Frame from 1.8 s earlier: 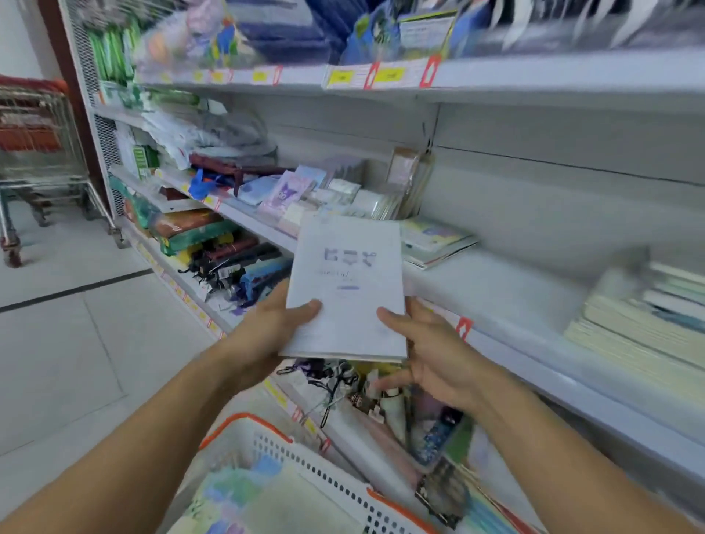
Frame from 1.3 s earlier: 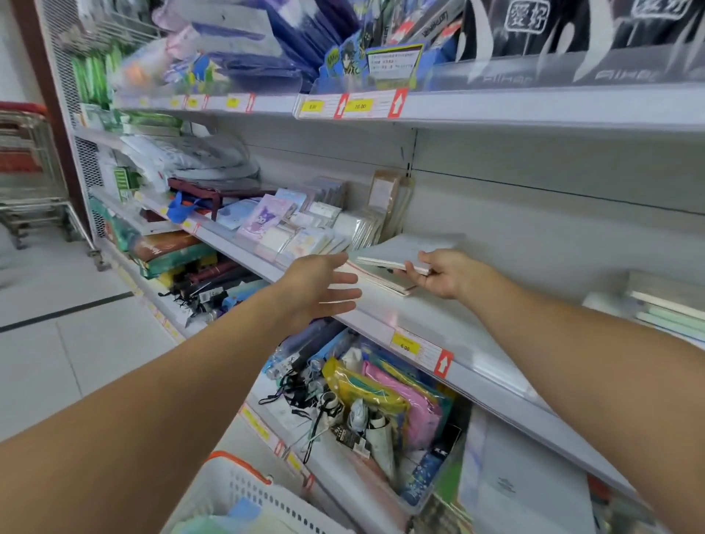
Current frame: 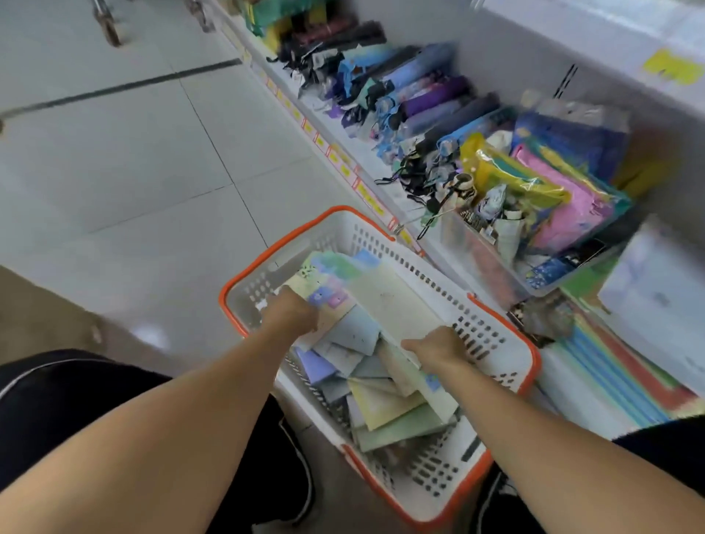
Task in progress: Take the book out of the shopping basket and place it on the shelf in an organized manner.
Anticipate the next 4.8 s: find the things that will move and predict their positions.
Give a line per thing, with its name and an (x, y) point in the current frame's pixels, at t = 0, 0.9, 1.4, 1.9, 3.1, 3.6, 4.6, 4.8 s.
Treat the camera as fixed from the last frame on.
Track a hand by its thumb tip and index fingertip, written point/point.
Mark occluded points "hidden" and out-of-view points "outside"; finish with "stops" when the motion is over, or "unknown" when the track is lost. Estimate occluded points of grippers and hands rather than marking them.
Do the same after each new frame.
pale gray-green notebook: (393, 306) (315, 249) (242, 229) (237, 227) hidden hidden hidden hidden
pastel notebook with blue and purple figures: (322, 288) (322, 288) (318, 296) (320, 300) outside outside hidden hidden
light blue notebook with round picture: (355, 328) (355, 328) (355, 328) (355, 328) (355, 328) (355, 328) (351, 298) (354, 301)
left hand: (318, 304)/(298, 303) (313, 272)/(314, 269) (238, 261)/(244, 251) (234, 258)/(237, 246) outside outside (308, 325)/(301, 322) (314, 307)/(301, 308)
right hand: (398, 343)/(420, 350) (372, 285)/(374, 299) (317, 295)/(339, 305) (351, 313)/(354, 317) outside outside (358, 327)/(374, 337) (376, 334)/(380, 338)

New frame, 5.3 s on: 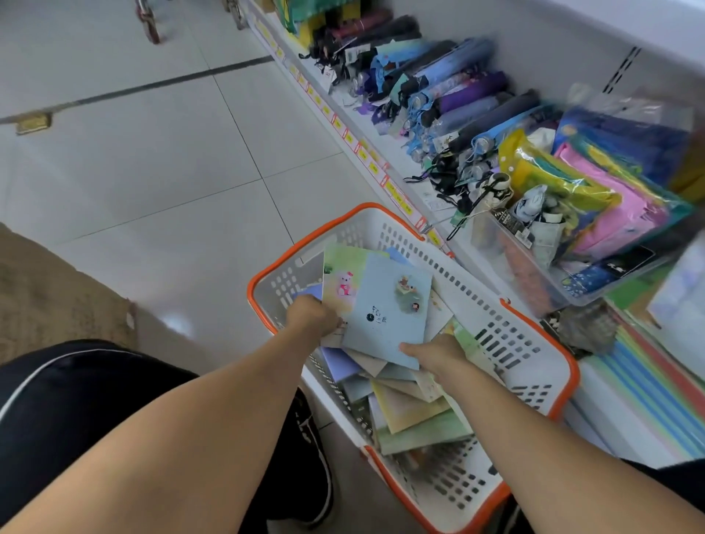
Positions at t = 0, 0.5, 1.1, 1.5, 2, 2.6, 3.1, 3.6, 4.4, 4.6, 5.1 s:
light blue notebook with round picture: (389, 310) (398, 321) (436, 159) outside outside outside outside stops
green notebook with pink figures: (344, 284) (337, 273) (501, 100) hidden hidden hidden hidden hidden hidden hidden hidden
blue and yellow rabbit notebook: (437, 312) (437, 312) (437, 312) (437, 312) (437, 312) (437, 312) (437, 312) (407, 294) (411, 298) (418, 301) (352, 231)
blue and yellow rabbit notebook: hidden hidden (380, 328) (380, 328) (380, 328) (380, 328) (380, 328) (380, 332) (376, 336) (382, 326) (382, 242)
left hand: (337, 321)/(327, 319) (311, 298)/(316, 271) (419, 159)/(410, 145) outside outside outside (385, 267)/(379, 274) (360, 327)/(348, 329) (358, 333)/(351, 335) (362, 321)/(364, 316) (328, 224)/(363, 246)
right hand: (399, 343)/(415, 351) (411, 365)/(412, 357) (494, 190)/(489, 168) outside outside outside (423, 297)/(456, 313) (417, 328)/(425, 338) (412, 334)/(419, 344) (427, 316)/(430, 331) (360, 284)/(356, 278)

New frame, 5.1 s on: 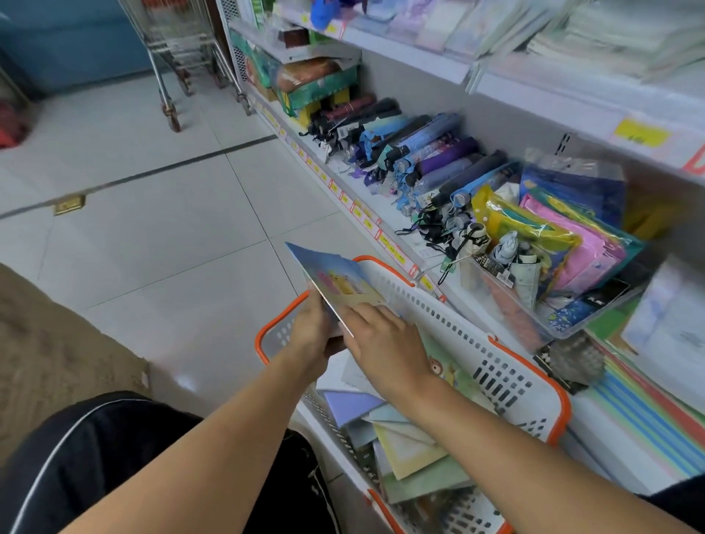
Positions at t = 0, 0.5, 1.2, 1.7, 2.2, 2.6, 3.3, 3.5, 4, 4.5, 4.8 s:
blue and yellow rabbit notebook: (339, 284) (411, 186) outside outside (670, 4) hidden hidden hidden hidden hidden hidden
blue and yellow rabbit notebook: (367, 292) (348, 155) hidden hidden hidden hidden hidden hidden hidden hidden hidden
green bear notebook: (443, 369) (443, 369) (443, 369) (443, 369) (443, 369) (419, 360) (417, 333) (363, 312) (331, 334) (323, 321) (342, 289)
yellow and white notebook with blue figure: hidden (375, 357) (375, 357) (375, 357) (375, 357) (377, 362) (380, 363) (368, 371) (385, 367) (406, 284) (395, 277)
left hand: (323, 279)/(355, 295) (388, 208)/(385, 205) (567, 16)/(561, 54) (551, 46)/(541, 72) (464, 189)/(463, 200) (358, 363)/(353, 368) (349, 383)/(345, 385) (347, 324)/(345, 352) (323, 352)/(323, 340) (324, 330)/(330, 319) (351, 253)/(376, 262)
right hand: (353, 329)/(349, 323) (437, 204)/(435, 200) outside/(696, 3) (653, 40)/(681, 26) (540, 74)/(538, 97) (407, 399)/(427, 362) (433, 341)/(434, 344) (390, 335)/(384, 334) (412, 366)/(424, 381) (441, 298)/(434, 293) (433, 287)/(431, 293)

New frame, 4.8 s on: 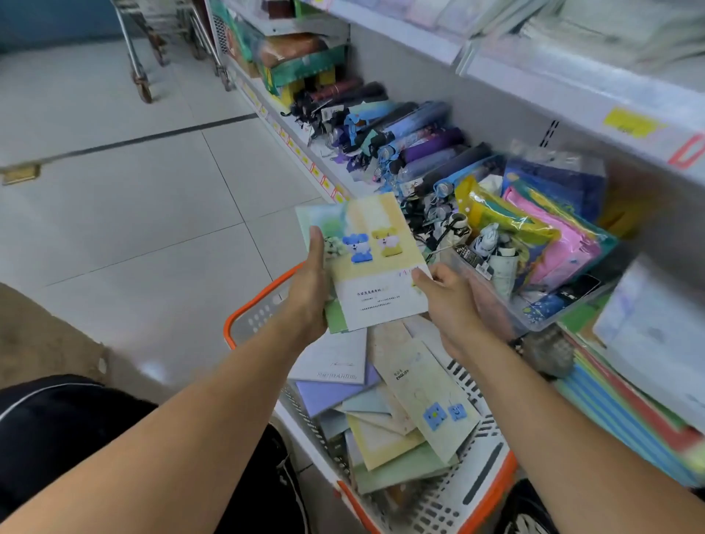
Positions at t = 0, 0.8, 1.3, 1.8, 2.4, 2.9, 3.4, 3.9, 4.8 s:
yellow and white notebook with blue figure: (374, 261) outside outside outside hidden hidden hidden hidden hidden
white notebook with blue band: (334, 355) (334, 355) (334, 355) (334, 355) (333, 337) (347, 337) (350, 338) (341, 295) (322, 264)
pink and yellow peach notebook: hidden hidden hidden hidden hidden hidden hidden (352, 359) (387, 227)
left hand: (329, 233)/(355, 245) outside outside (522, 58)/(523, 64) (326, 364)/(301, 359) (330, 360)/(323, 358) (326, 360)/(321, 358) (333, 324)/(334, 317) (315, 288)/(310, 277)
right hand: (414, 273)/(411, 279) outside outside/(656, 4) outside (363, 366)/(381, 375) (370, 361)/(384, 365) (382, 368)/(384, 373) (380, 314)/(379, 310) (428, 254)/(421, 249)

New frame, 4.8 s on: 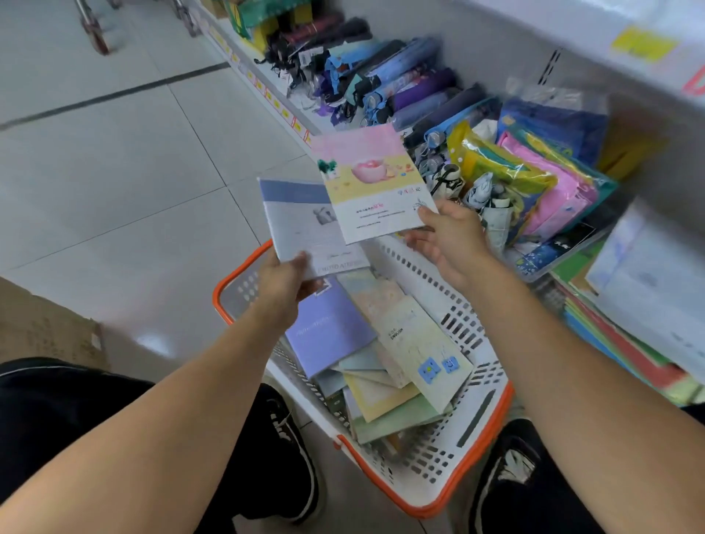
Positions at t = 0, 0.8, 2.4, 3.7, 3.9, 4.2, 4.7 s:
pink and yellow peach notebook: (373, 183) outside hidden hidden hidden outside hidden
purple notebook: (325, 327) hidden (321, 318) (383, 301) (381, 246) (414, 96) outside
cream notebook with blue clip drawings: (425, 351) (425, 351) (425, 351) (435, 329) (431, 273) (501, 39) hidden
left hand: (303, 253)/(296, 242) outside (316, 332)/(309, 332) (357, 300)/(361, 290) (349, 247)/(351, 241) (363, 130)/(345, 97) outside
right hand: (418, 211)/(411, 206) outside (370, 325)/(382, 322) (414, 304)/(406, 295) (414, 247)/(401, 238) (427, 152)/(434, 122) outside

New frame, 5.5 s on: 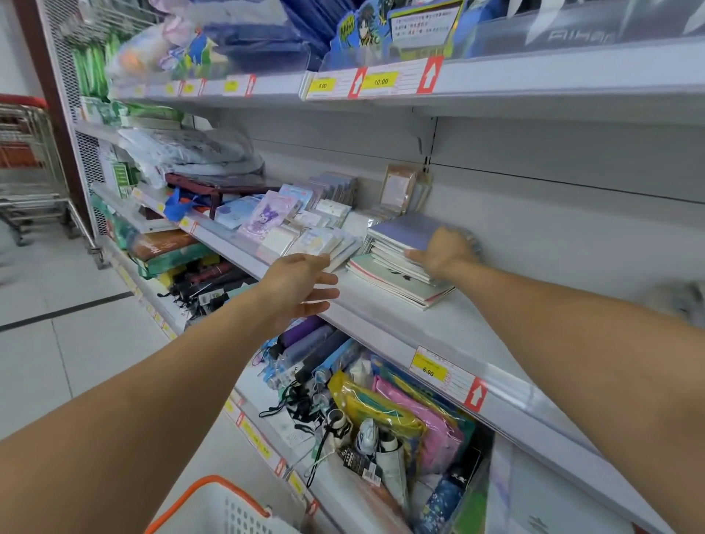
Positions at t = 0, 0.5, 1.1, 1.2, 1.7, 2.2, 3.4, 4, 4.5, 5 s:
light blue notebook with round picture: outside outside outside outside outside outside (430, 247) (411, 227) (426, 230) hidden
left hand: (327, 255)/(331, 263) outside outside outside outside outside (365, 245)/(360, 253) (332, 252)/(335, 255) (323, 268)/(324, 273) outside
right hand: (405, 250)/(435, 250) outside outside outside outside outside (445, 271)/(436, 257) (405, 248)/(435, 237) (402, 247)/(401, 235) outside

